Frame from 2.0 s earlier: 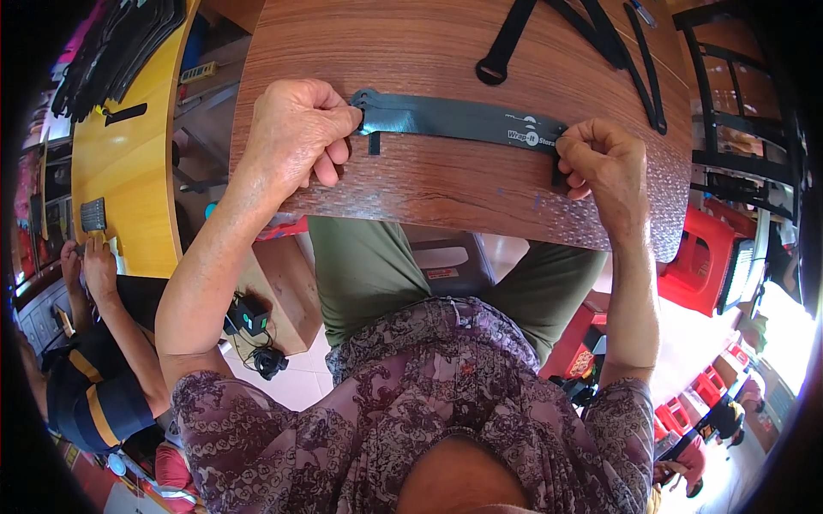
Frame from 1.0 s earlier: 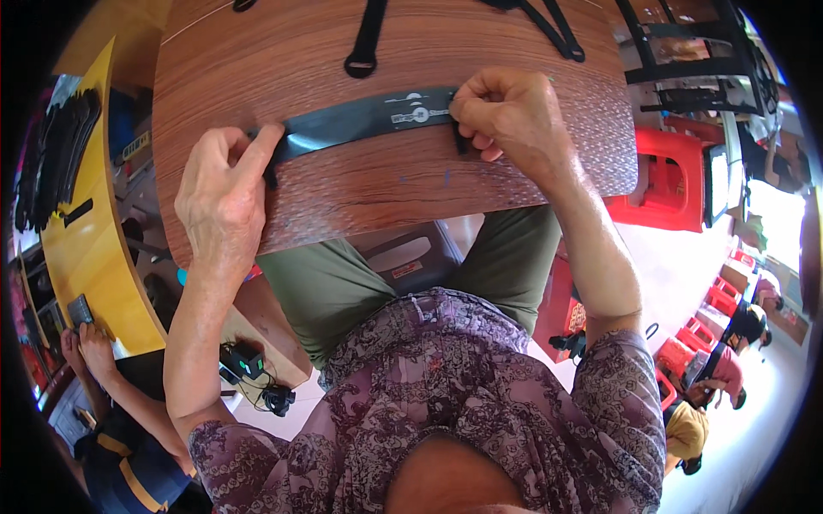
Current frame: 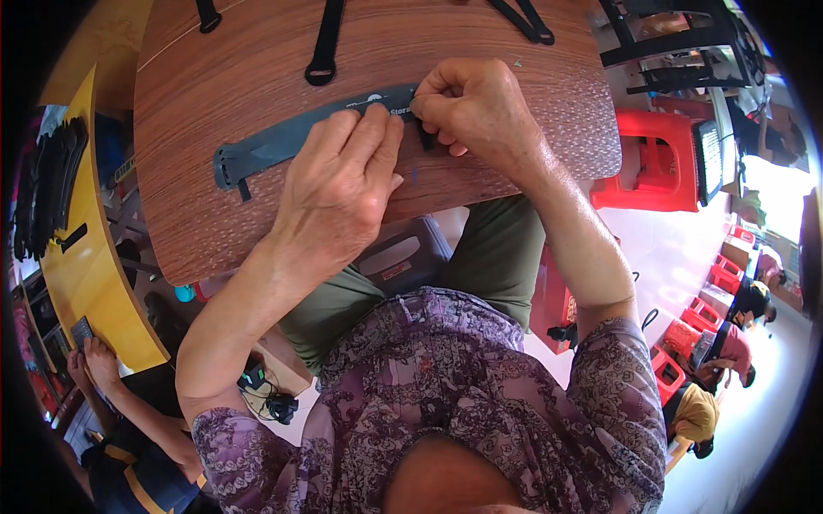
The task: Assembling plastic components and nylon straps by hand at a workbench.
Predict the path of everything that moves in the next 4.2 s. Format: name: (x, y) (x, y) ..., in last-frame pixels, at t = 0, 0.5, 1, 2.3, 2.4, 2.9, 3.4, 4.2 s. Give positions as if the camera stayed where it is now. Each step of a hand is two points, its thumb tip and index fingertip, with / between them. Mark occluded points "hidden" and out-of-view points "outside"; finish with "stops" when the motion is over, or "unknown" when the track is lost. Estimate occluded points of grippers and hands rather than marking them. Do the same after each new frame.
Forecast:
grey-black logo strap: (306, 137) (301, 137) (307, 138) (299, 145) (297, 144) (308, 141) (325, 133) (325, 133)
left hand: (382, 181)/(390, 121) (394, 181)/(400, 115) (390, 185)/(398, 120) (402, 182)/(405, 114) (402, 180)/(406, 113) (399, 189)/(401, 126) (286, 216)/(243, 157) (280, 210)/(240, 150)
right hand: (425, 100)/(428, 103) (431, 111)/(435, 107) (429, 116)/(438, 109) (471, 98)/(473, 82) (466, 116)/(454, 81) (441, 140)/(432, 89) (446, 125)/(444, 68) (377, 193)/(391, 98)

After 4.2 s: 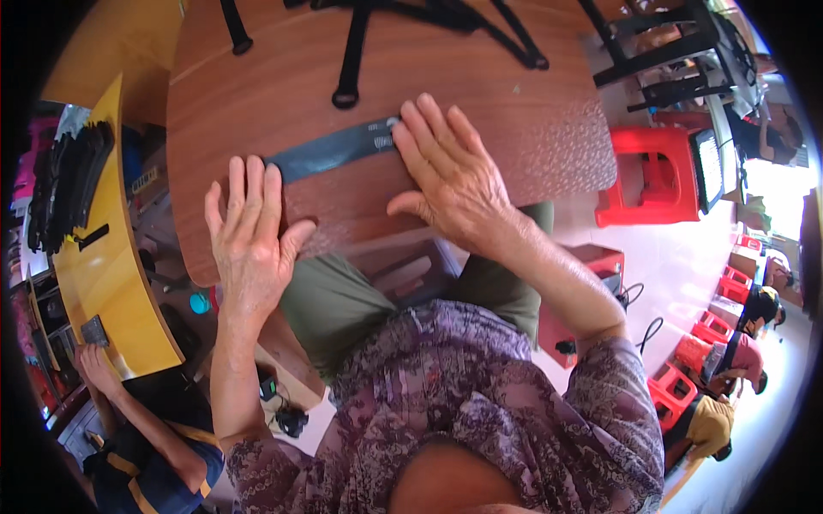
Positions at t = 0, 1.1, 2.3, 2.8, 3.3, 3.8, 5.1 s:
grey-black logo strap: (355, 45) (361, 12) (314, 10) (277, 3) (291, 3) outside outside
tangled bunch of black straps: (431, 12) outside outside outside outside outside outside
left hand: (306, 222)/(272, 166) (348, 58)/(331, 55) (270, 15)/(267, 8) (206, 19)/(207, 9) (233, 19)/(232, 7) (237, 15)/(233, 10) (258, 25)/(252, 31)
right hand: (394, 209)/(405, 125) (395, 49)/(411, 15) (388, 55)/(408, 15) (395, 53)/(413, 17) (413, 60)/(406, 27) (374, 22)/(390, 11) outside

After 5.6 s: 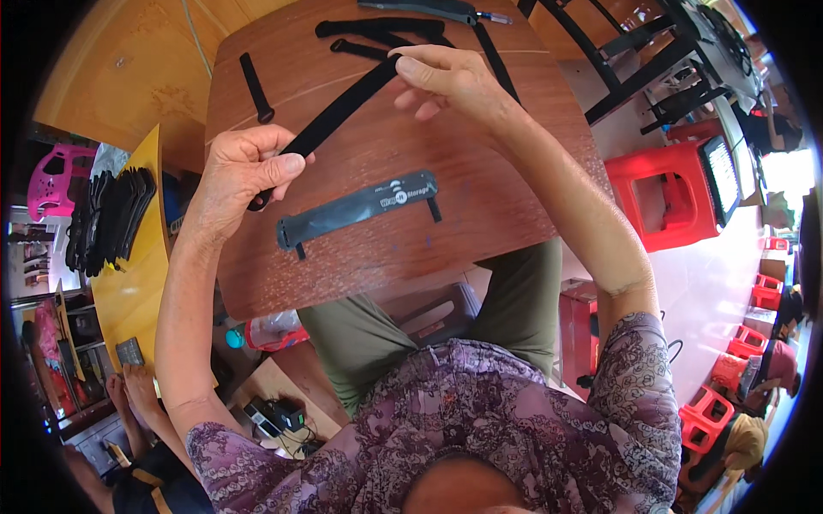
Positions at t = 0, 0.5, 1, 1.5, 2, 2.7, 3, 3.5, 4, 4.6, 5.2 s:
grey-black logo strap: (334, 116) (340, 220) (360, 252) (365, 265) (356, 243) (353, 221) stops
left hand: (307, 160)/(306, 158) (302, 245)/(320, 223) (326, 304)/(310, 266) (306, 279)/(306, 279) (287, 263)/(291, 264) (281, 239)/(286, 246) (283, 239)/(288, 247) stops
right hand: (404, 69)/(397, 59) (415, 202)/(396, 135) (419, 244)/(413, 237) (436, 244)/(435, 244) (440, 214)/(437, 215) (433, 195)/(436, 200) (436, 191)/(441, 197) stops

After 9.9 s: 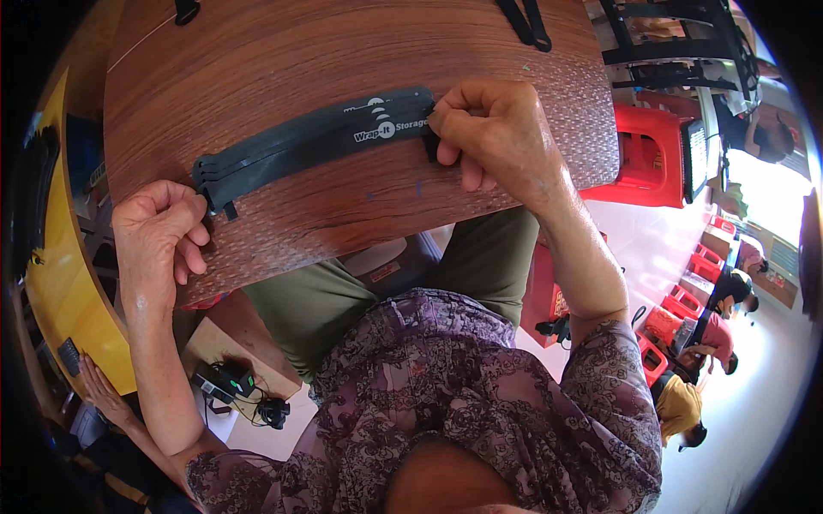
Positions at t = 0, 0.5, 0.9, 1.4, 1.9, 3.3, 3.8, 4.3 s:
left hand: (195, 196)/(199, 205) (196, 196)/(200, 205) (196, 195)/(198, 204) (196, 194)/(200, 204) (205, 195)/(206, 204) (204, 193)/(204, 202) (203, 189)/(188, 188) (196, 202)/(183, 179)

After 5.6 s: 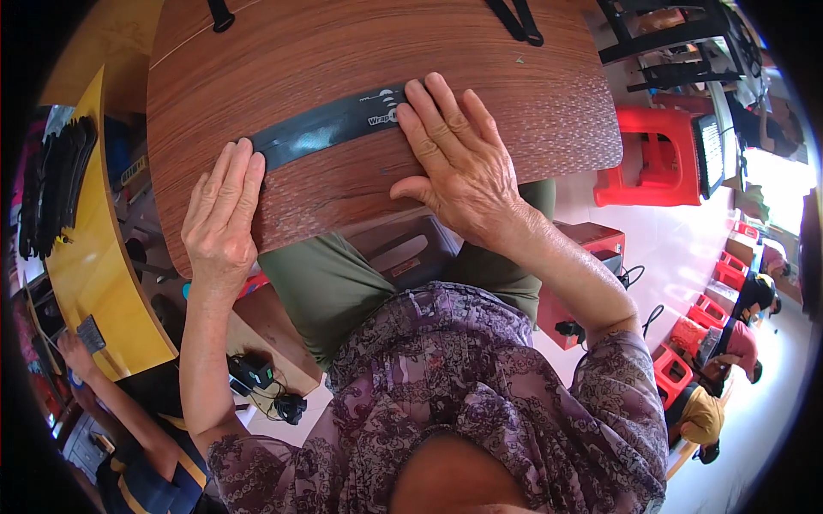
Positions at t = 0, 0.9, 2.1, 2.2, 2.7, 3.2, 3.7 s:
grey-black logo strap: (219, 12) (219, 12) outside outside outside (152, 95) (286, 148)
left hand: (236, 192)/(260, 153) (278, 226)/(244, 161) (215, 25)/(204, 30) (211, 27)/(204, 30) (180, 43)/(177, 46) (122, 125)/(123, 108) (167, 202)/(184, 159)
right hand: (399, 195)/(409, 106) (412, 177)/(433, 102) (499, 78)/(501, 60) (499, 78)/(501, 60) (497, 74)/(501, 60) (461, 45)/outside (318, 152)/(300, 124)

